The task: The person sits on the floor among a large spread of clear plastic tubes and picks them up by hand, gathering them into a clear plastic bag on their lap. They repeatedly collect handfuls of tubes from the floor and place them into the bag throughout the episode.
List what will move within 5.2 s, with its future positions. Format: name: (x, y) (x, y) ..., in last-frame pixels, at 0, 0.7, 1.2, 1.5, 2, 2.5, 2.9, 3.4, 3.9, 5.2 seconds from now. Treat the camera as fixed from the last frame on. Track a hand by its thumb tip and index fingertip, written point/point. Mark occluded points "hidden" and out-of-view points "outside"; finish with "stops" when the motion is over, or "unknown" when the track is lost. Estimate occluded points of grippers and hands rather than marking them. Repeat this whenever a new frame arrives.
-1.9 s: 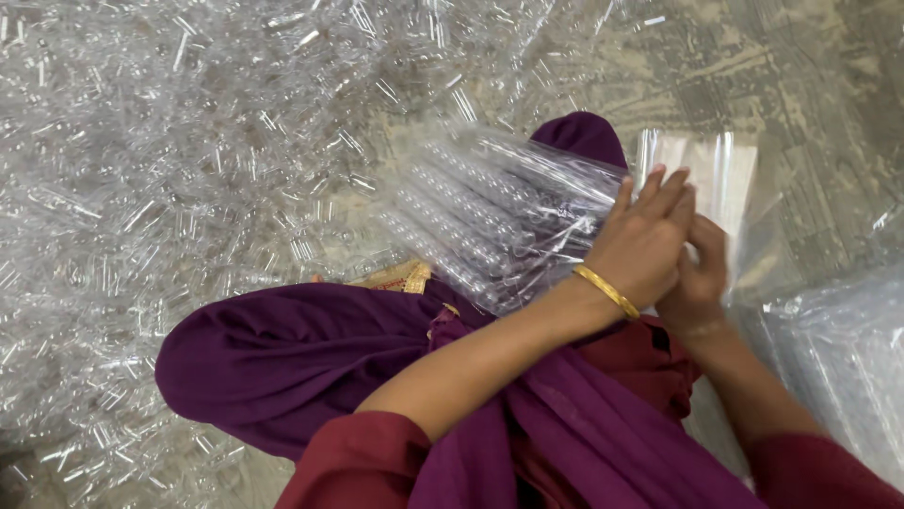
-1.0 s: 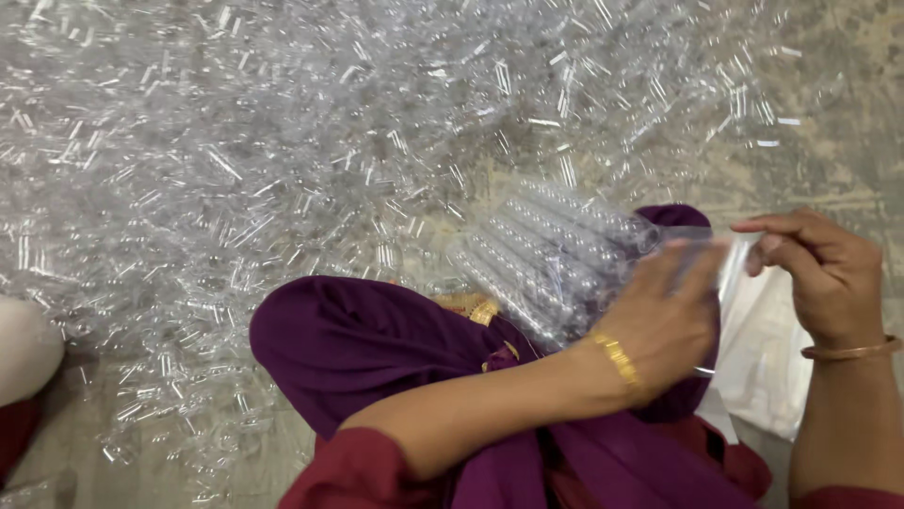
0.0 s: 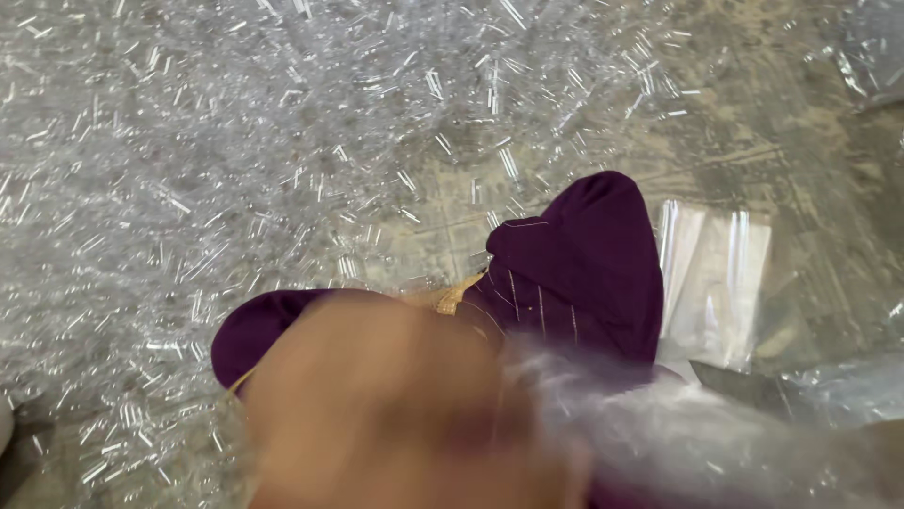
clear bag packed with rows of plastic tubes: (678, 431) (650, 259) outside outside hidden hidden hidden hidden hidden hidden
empty clear plastic bag: hidden hidden hidden hidden (743, 223) (373, 129) (372, 140) (382, 176) (342, 155) (300, 145)
left hand: (479, 343)/(507, 340) (558, 220)/(573, 174) (553, 137)/(576, 120) (447, 162)/(463, 142) (405, 160)/(401, 126) (353, 159)/(375, 160) (331, 151)/(345, 148) (341, 147)/(326, 135) (334, 140)/(316, 132) (222, 155)/(209, 148)
right hand: (856, 209)/(837, 172) (674, 326)/(721, 327) (896, 482)/(813, 460) (746, 367)/(727, 377) (707, 224)/(703, 222) (369, 182)/(369, 162) (418, 98)/(426, 88) (389, 149)/(379, 154) (338, 127)/(329, 134) (629, 20)/(622, 20)

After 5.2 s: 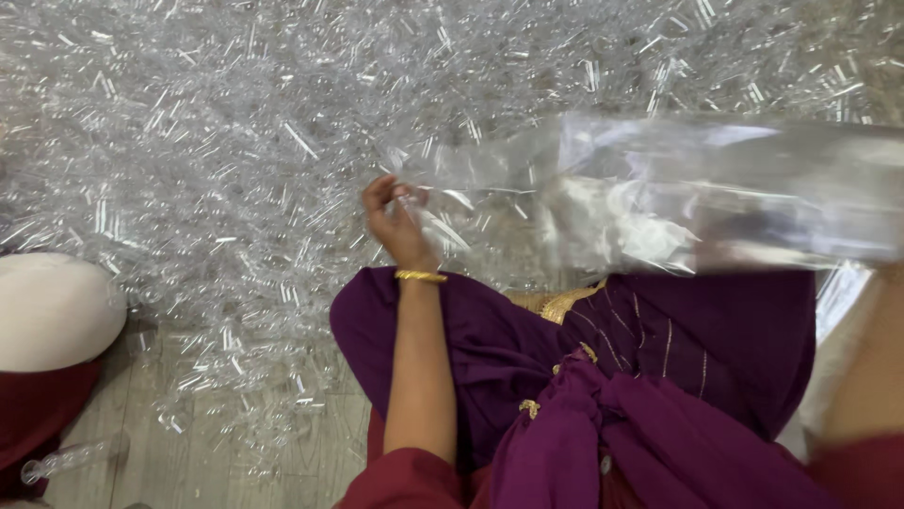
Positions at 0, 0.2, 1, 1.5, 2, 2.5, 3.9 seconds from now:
empty clear plastic bag: (473, 191) (498, 195) (478, 213) (493, 182) (547, 173) (543, 168) (537, 183)
left hand: (401, 188)/(392, 179) (395, 181)/(387, 181) (388, 176)/(363, 139) (346, 183)/(326, 136) (421, 193)/(413, 152) (424, 195)/(413, 155) (491, 180)/(485, 171)
right hand: (881, 148)/(867, 142) outside (580, 197)/(579, 205) (609, 143)/(604, 140) (672, 168)/(670, 170) (693, 157)/(683, 159) (585, 167)/(598, 164)

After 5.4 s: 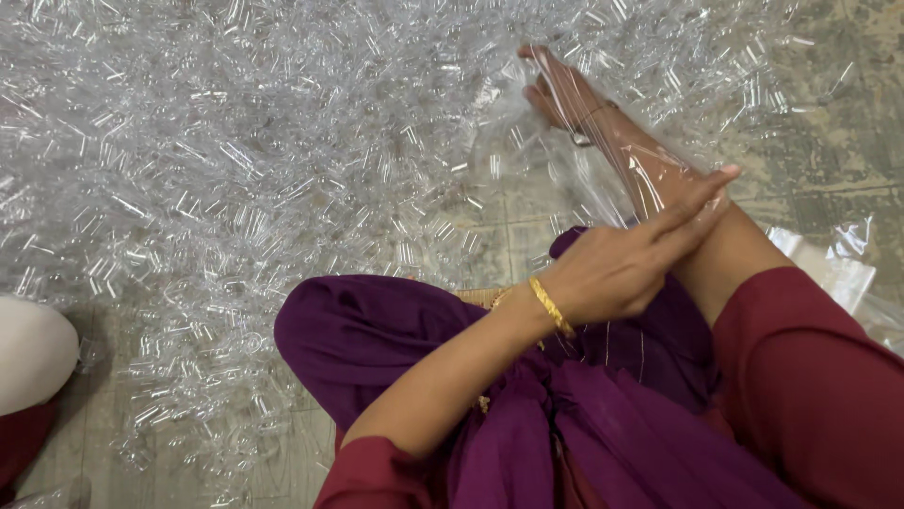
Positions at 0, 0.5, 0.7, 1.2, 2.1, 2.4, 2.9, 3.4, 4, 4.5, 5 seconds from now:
empty clear plastic bag: (621, 156) (676, 215) (706, 227) (676, 313) (648, 305) (642, 318) (658, 321) (791, 226) (700, 239) (742, 58) outside
left hand: (636, 262)/(714, 203) (741, 351)/(862, 297) (763, 380)/outside (544, 117)/(535, 128) (388, 319)/(368, 309) (380, 225)/(344, 199) (492, 143)/(482, 82) (434, 272)/(421, 236) (447, 142)/(439, 119) outside outside
right hand: (522, 103)/(515, 64) (542, 95)/(553, 33) (555, 101)/(569, 31) (511, 195)/(503, 180) (511, 261)/(505, 240) (506, 255)/(504, 233) (573, 179)/(567, 176) (677, 145)/(661, 146) (592, 101)/(620, 69) outside outside

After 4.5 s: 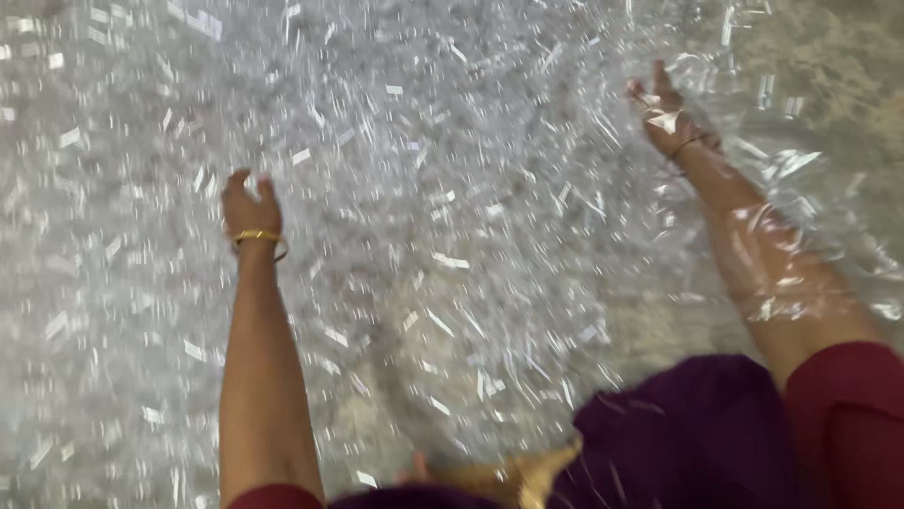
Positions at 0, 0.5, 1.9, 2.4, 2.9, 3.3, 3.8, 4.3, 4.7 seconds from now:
empty clear plastic bag: (763, 212) (650, 105) (704, 465) outside outside stops
left hand: (263, 169)/(240, 159) (292, 114)/(266, 117) (497, 349)/(482, 309) (329, 435)/(307, 350) (401, 435)/(382, 406) (430, 430)/(426, 397) (414, 431)/(411, 397) stops
right hand: (623, 85)/(655, 53) (509, 3)/outside (584, 426)/(557, 356) outside (856, 469)/(855, 449) (770, 394)/(782, 375) (822, 425)/(842, 399) (830, 410)/(830, 398) (749, 424)/(749, 409)

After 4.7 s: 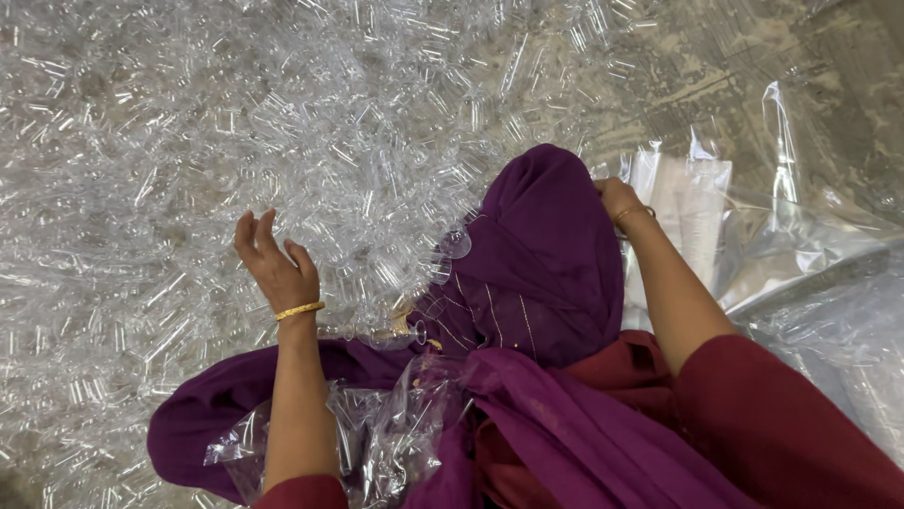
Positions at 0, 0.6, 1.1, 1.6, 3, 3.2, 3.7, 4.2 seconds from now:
stack of clear plastic tubes: hidden hidden hidden hidden (339, 232) (341, 238) (351, 227) (328, 246)
left hand: (287, 245)/(271, 210) (287, 246)/(270, 212) (287, 246)/(270, 212) (293, 245)/(274, 213) (321, 234)/(333, 200) (317, 234)/(335, 197) (342, 235)/(351, 200) (289, 222)/(343, 202)
right hand: (584, 202)/(586, 192) (626, 123)/(657, 108) (665, 112)/(685, 106) (562, 152)/(556, 162) (372, 234)/(347, 189) (374, 222)/(372, 217) (370, 227)/(362, 185) (377, 210)/(374, 169)

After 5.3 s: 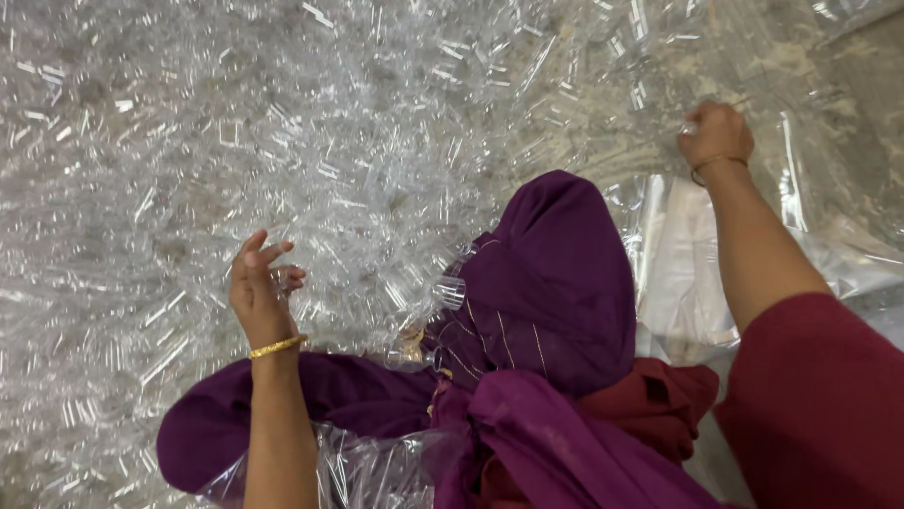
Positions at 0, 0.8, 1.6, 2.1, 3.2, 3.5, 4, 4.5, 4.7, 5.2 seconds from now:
stack of clear plastic tubes: (282, 279) (318, 273) (294, 288) (308, 257) (340, 237) (326, 240) (334, 230) (308, 229) (315, 236) (300, 219)
left hand: (251, 252)/(262, 232) (348, 262)/(319, 228) (322, 286)/(267, 246) (329, 278)/(296, 245) (345, 288)/(309, 250) (337, 284)/(301, 251) (337, 291)/(305, 248) (304, 291)/(272, 254) (305, 296)/(279, 257) (300, 294)/(268, 257)
right hand: (684, 136)/(691, 119) (517, 93)/(522, 72) (337, 265)/(328, 241) (330, 197)/(318, 194) (381, 204)/(369, 189) (397, 219)/(372, 213) (375, 170)/(361, 168) (396, 223)/(397, 217) (405, 203)/(406, 198) (363, 166)/(343, 153)

